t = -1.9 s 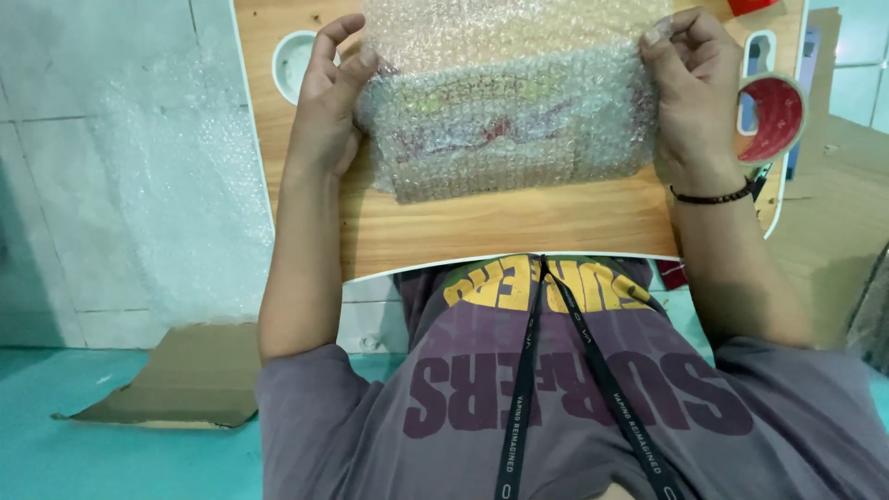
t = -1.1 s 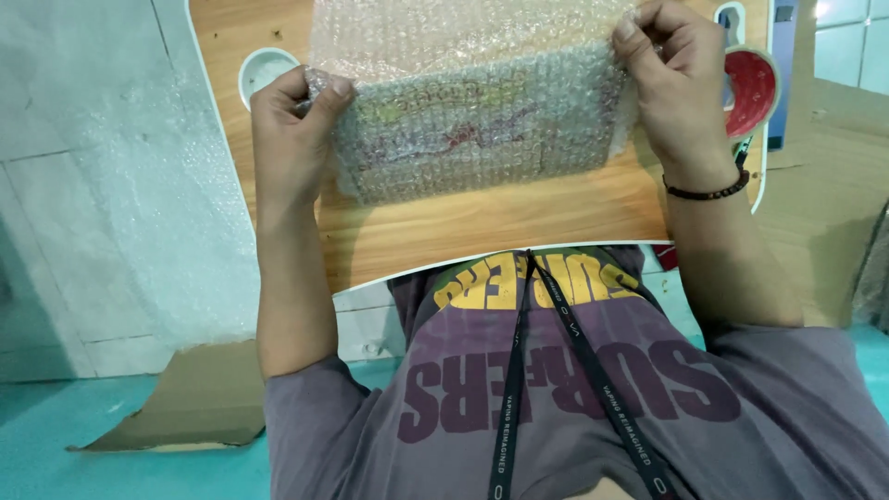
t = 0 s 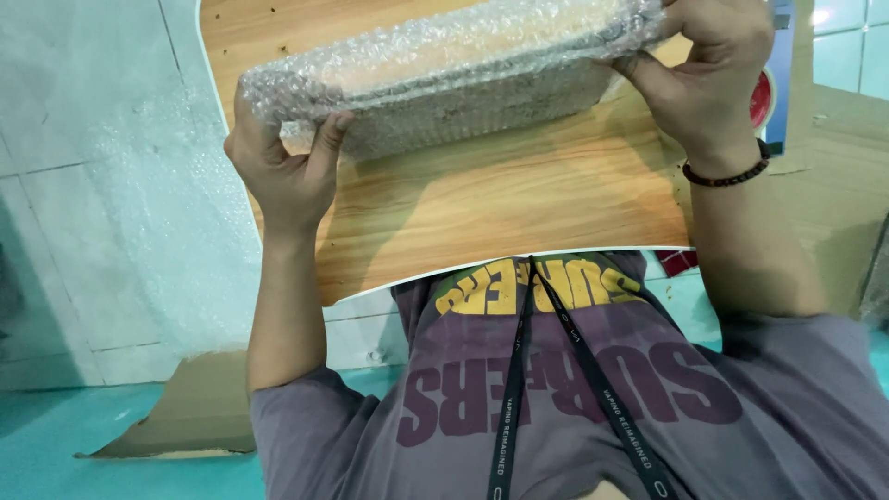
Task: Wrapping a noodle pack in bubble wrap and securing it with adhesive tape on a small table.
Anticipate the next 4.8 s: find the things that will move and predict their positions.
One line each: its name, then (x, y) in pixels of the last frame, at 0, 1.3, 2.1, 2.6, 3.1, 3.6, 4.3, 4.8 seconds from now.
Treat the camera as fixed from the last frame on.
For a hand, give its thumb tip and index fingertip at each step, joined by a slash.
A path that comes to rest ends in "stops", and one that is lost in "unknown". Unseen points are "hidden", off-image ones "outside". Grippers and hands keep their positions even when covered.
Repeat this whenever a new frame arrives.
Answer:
bubble-wrapped noodle pack: (458, 90) (478, 182) (490, 176) (488, 177) (490, 182) (487, 180) (485, 204) (490, 195)
left hand: (351, 105)/(320, 99) (401, 233)/(385, 233) (386, 156)/(373, 147) (390, 150)/(374, 119) (384, 148)/(368, 152) (382, 152)/(360, 155) (373, 173)/(368, 152) (372, 162)/(371, 147)
right hand: (596, 48)/(626, 39) (587, 221)/(599, 212) (589, 154)/(604, 151) (570, 133)/(603, 137) (580, 115)/(605, 118) (584, 115)/(611, 105) (589, 136)/(588, 97) (598, 126)/(600, 110)

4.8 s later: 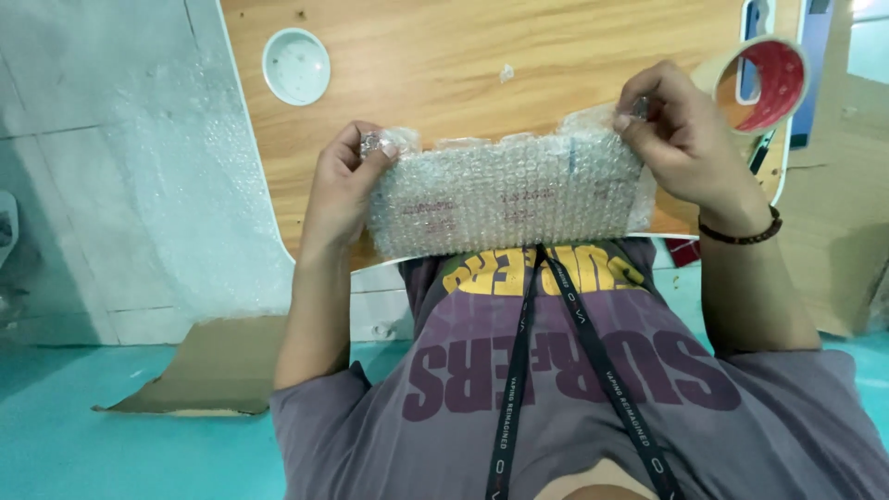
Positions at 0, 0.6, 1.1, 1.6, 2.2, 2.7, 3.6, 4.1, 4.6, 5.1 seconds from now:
bubble-wrapped noodle pack: (507, 192) (455, 141) (485, 75) (483, 59) (480, 35) stops
red tape dispenser: hidden outside hidden hidden hidden hidden outside (556, 185) stops
left hand: (391, 154)/(390, 140) (394, 21)/(381, 12) unknown
right hand: (621, 127)/(624, 109) (573, 197)/(568, 132) (434, 156)/(443, 136) (451, 187)/(435, 150) (777, 121)/(833, 88) (712, 160)/(806, 45) (744, 46)/outside (587, 210)/(579, 155) (570, 172)/(600, 175) (579, 185)/(607, 188)

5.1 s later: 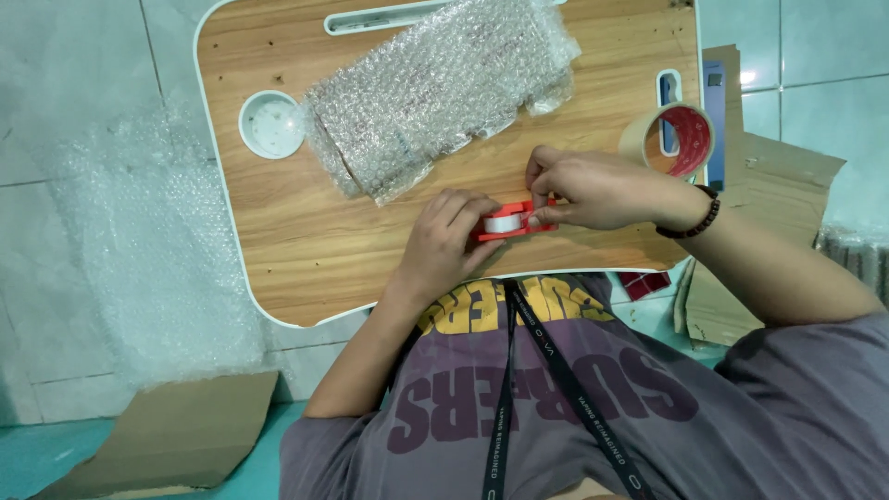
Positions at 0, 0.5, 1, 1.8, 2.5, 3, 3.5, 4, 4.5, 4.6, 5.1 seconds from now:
red tape dispenser: (517, 221) (486, 221) (475, 217) (480, 214) stops
left hand: (503, 238)/(498, 203) (473, 239)/(467, 208) (462, 236)/(458, 204) (464, 226)/(463, 200) (463, 223)/(470, 200) (465, 224)/(470, 200) (466, 220)/(471, 198) (468, 225)/(472, 196) (462, 218)/(472, 191) stops
right hand: (537, 219)/(562, 221) (536, 219)/(555, 216) (540, 219)/(547, 217) (540, 222)/(537, 219) (542, 222)/(540, 221) (536, 220)/(540, 221) (536, 217)/(543, 215) (537, 216)/(543, 216) (536, 217)/(539, 219) (536, 215)/(537, 218) (534, 215)/(529, 207)

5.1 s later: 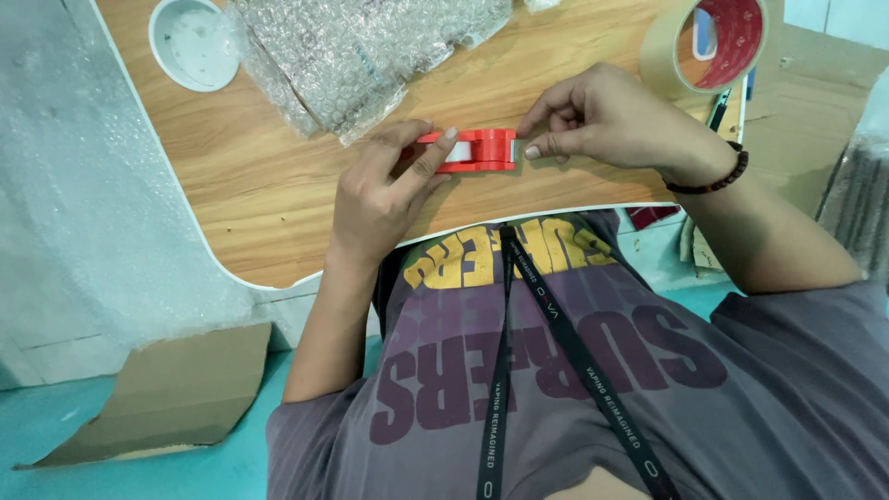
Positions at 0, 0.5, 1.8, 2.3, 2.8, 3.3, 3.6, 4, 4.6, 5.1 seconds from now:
bubble-wrapped noodle pack: (375, 35) (375, 35) (375, 35) (375, 35) (388, 22) (394, 24) (398, 20) (406, 18) (422, 11) (400, 3)
red tape dispenser: (468, 150) (464, 150) (470, 169) (470, 169) (470, 169) (474, 171) (486, 164) stops
strip of clear tape: (520, 147) (515, 148) (580, 27) (587, 6) (576, 2) (578, 12) (572, 9) (567, 6) (562, 3) hidden
left hand: (447, 165)/(455, 130) (444, 167)/(450, 131) (453, 167)/(448, 95) (529, 10)/outside outside outside (545, 1)/outside outside outside (530, 37)/(489, 40)
right hand: (533, 154)/(527, 145) (521, 158)/(521, 158) (582, 38)/(580, 13) (597, 7)/(589, 4) (585, 12)/(579, 2) (582, 13)/outside (576, 13)/outside (571, 8)/outside (568, 2)/outside (606, 20)/outside

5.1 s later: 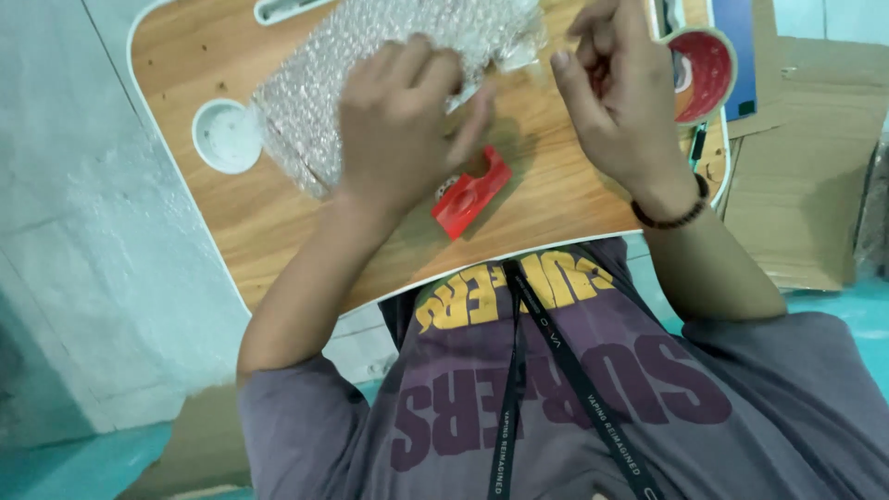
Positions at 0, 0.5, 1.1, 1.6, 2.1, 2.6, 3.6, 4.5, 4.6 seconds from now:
red tape dispenser: (471, 192) (473, 185) (479, 203) (481, 197) (481, 200) (476, 200) (480, 182) (485, 168) (485, 168)
strip of clear tape: hidden hidden hidden hidden (520, 186) (517, 180) (521, 170) (530, 153) (531, 155)
left hand: (486, 82)/(450, 90) (461, 219)/(424, 174) (461, 220)/(452, 188) (468, 210)/(465, 183) (464, 217)/(468, 191) (459, 214)/(474, 190) (446, 189)/(468, 170) (460, 183)/(482, 151) (460, 185)/(482, 151)
right hand: (556, 55)/(567, 35) (497, 199)/(508, 143) (497, 182)/(508, 180) (502, 195)/(524, 186) (532, 181)/(546, 190) (526, 180)/(534, 189) (528, 174)/(541, 175) (540, 155)/(543, 157) (540, 156)/(544, 159)

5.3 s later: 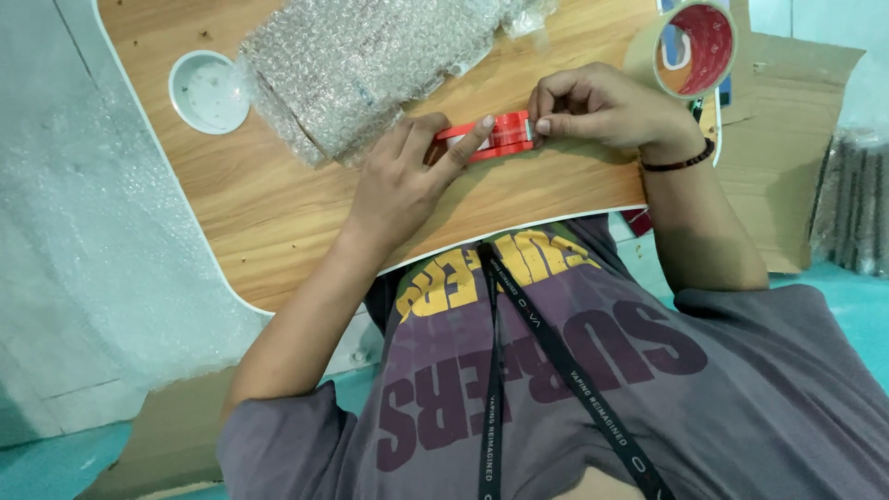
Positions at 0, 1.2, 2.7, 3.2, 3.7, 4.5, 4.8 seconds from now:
red tape dispenser: (486, 137) (486, 147) (512, 150) (534, 152) (583, 177) stops
strip of clear tape: (533, 128) (542, 95) (430, 94) (406, 83) (432, 100) (448, 101) (447, 103)
left hand: (457, 152)/(488, 119) (481, 207)/(465, 130) (429, 104)/(423, 88) (408, 89)/(401, 88) (420, 98)/(440, 100) (446, 101)/(438, 89) (448, 101)/(441, 98)
right hand: (541, 133)/(546, 134) (574, 120)/(539, 99) (487, 138)/(486, 102) (498, 166)/(498, 112) (453, 118)/(445, 92) (450, 112)/(451, 105) (451, 115)/(450, 101)

